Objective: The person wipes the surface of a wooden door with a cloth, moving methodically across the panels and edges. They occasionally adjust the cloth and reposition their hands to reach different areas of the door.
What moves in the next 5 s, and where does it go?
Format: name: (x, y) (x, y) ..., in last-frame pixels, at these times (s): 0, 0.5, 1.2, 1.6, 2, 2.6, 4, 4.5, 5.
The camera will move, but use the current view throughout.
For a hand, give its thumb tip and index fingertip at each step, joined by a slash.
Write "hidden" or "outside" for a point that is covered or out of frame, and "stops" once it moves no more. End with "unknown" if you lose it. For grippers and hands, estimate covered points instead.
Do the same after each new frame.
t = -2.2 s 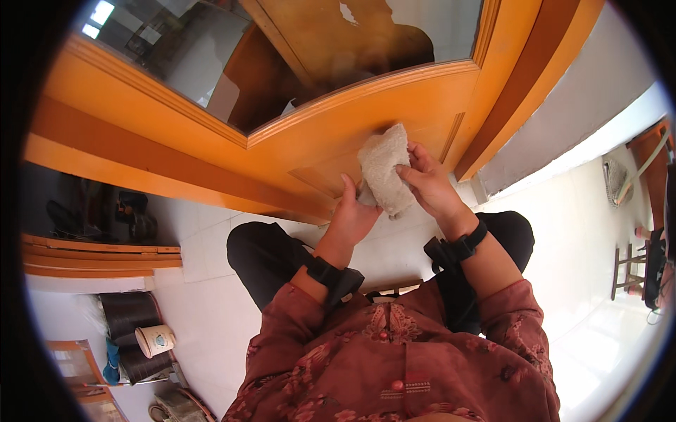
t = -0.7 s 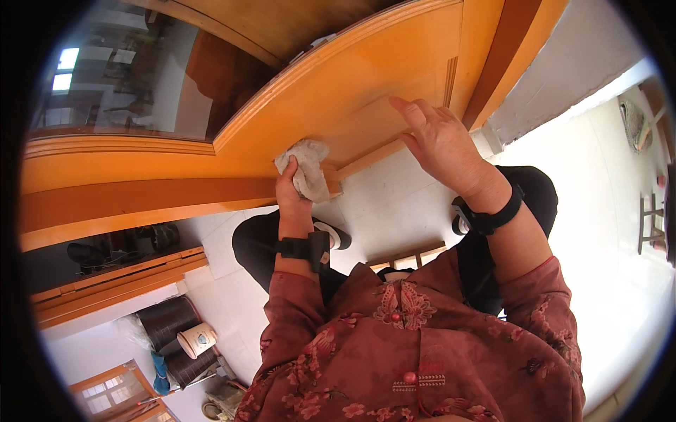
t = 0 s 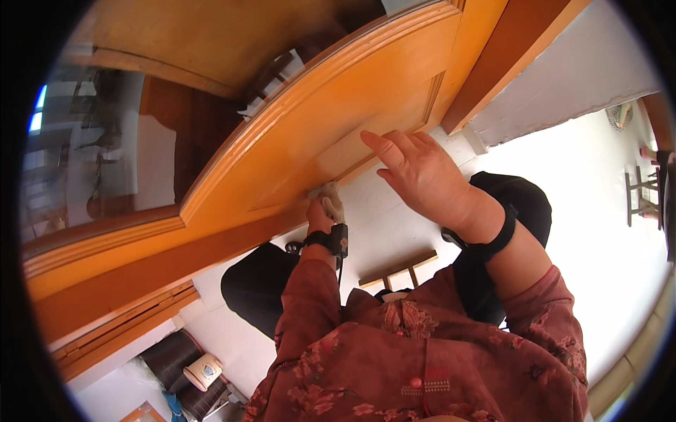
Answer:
beige cleaning cloth: (330, 199) (318, 197) (311, 195) (332, 195) (348, 179) (328, 174) (331, 163) (368, 159) (370, 167)
left hand: (324, 191)/(329, 190) (306, 188)/(312, 180) (303, 187)/(310, 179) (325, 184)/(331, 183) (336, 168)/(345, 163) (313, 163)/(323, 151) (310, 150)/(323, 135) (361, 146)/(367, 140) (363, 152)/(371, 148)
right hand: (392, 172)/(370, 134) (396, 163)/(387, 148) (412, 165)/(412, 161) (410, 169)/(406, 163) (411, 166)/(409, 158) (422, 159)/(419, 151) (435, 139)/(430, 132) (443, 139)/(446, 126) (436, 135)/(435, 123)

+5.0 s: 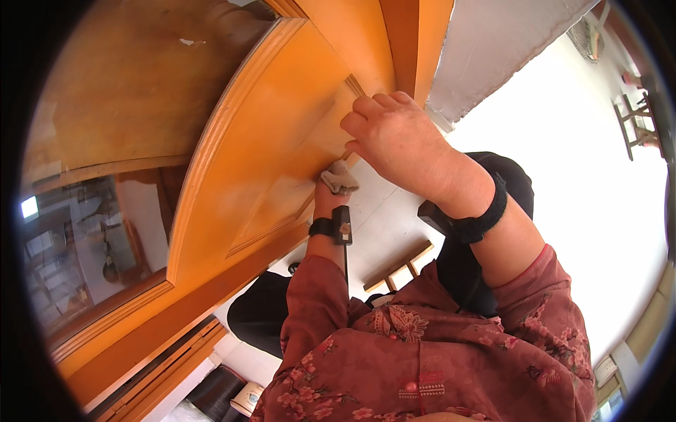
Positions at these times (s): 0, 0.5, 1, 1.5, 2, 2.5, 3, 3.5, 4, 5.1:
beige cleaning cloth: (339, 177) (313, 160) (325, 157) (358, 163) (356, 150) (337, 129) (365, 127) (377, 142) (369, 131) (277, 215)
left hand: (328, 166)/(335, 159) (290, 152)/(302, 137) (303, 150)/(316, 136) (341, 150)/(348, 146) (351, 137)/(356, 122) (312, 116)/(324, 100) (350, 108)/(361, 95) (364, 129)/(371, 123) (355, 117)/(367, 102) (258, 214)/(263, 196)
right hand: (362, 144)/(357, 132) (372, 126)/(368, 110) (372, 128)/(369, 112) (368, 137)/(364, 122) (360, 118)/(356, 105) (384, 79)/(382, 68) (385, 91)/(378, 78) (384, 98)/(379, 82) (372, 92)/(365, 80) (358, 98)/(355, 90)

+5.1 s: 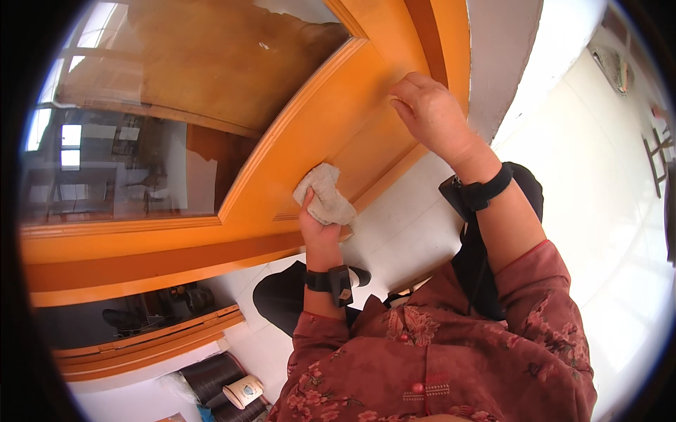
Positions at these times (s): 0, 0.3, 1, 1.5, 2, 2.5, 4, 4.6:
beige cleaning cloth: (324, 195) (363, 157) (337, 181) (310, 207) (379, 142) (378, 142) (403, 128) (315, 208)
left hand: (308, 189)/(316, 178) (349, 148)/(359, 139) (318, 174)/(329, 162) (291, 203)/(298, 190) (360, 130)/(373, 122) (356, 130)/(371, 121) (387, 107)/(401, 100) (296, 203)/(306, 193)

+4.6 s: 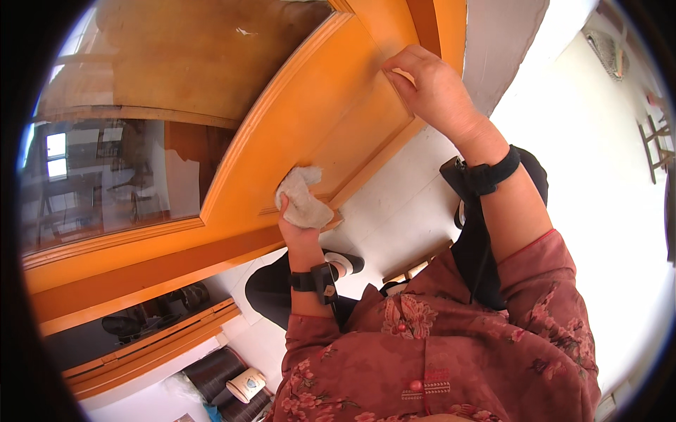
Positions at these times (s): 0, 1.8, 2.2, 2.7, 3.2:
beige cleaning cloth: (302, 197) (289, 210) (332, 205) (340, 200) (362, 184)
left hand: (283, 194)/(292, 182) (274, 209)/(281, 199) (322, 199)/(324, 195) (335, 194)/(337, 194) (352, 174)/(357, 170)
right hand: (393, 73)/(391, 67) (393, 88)/(388, 77) (390, 94)/(384, 85) (384, 101)/(378, 91) (407, 77)/(402, 65)

